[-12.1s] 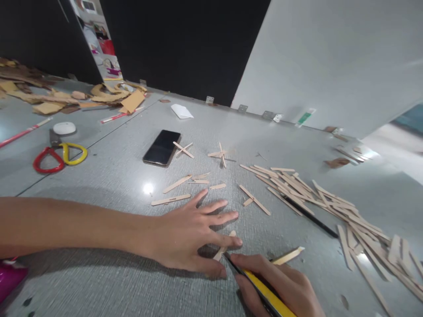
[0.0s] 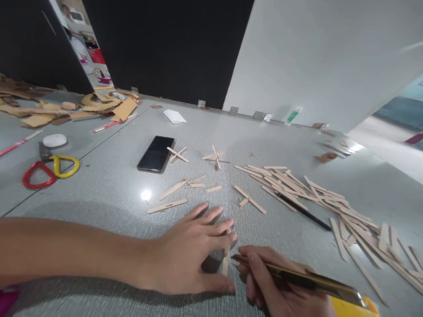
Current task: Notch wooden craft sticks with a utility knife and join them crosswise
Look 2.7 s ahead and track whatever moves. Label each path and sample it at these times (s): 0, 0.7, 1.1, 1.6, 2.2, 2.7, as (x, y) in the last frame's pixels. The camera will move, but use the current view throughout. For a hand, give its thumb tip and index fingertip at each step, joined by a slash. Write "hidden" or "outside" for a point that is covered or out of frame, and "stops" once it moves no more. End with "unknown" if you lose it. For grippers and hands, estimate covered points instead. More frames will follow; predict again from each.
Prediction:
slim gold metal craft knife: (301, 278) (290, 277) (280, 256) (254, 232) (280, 262) (273, 288)
left hand: (240, 301)/(239, 240) (236, 293)/(239, 233) (243, 300)/(242, 233) (242, 299)/(244, 233) (242, 301)/(242, 233) (229, 289)/(240, 242)
right hand: (248, 252)/(237, 256) (248, 264)/(231, 259) (239, 243)/(236, 265) (228, 225)/(237, 264) (232, 246)/(239, 278) (241, 262)/(233, 276)

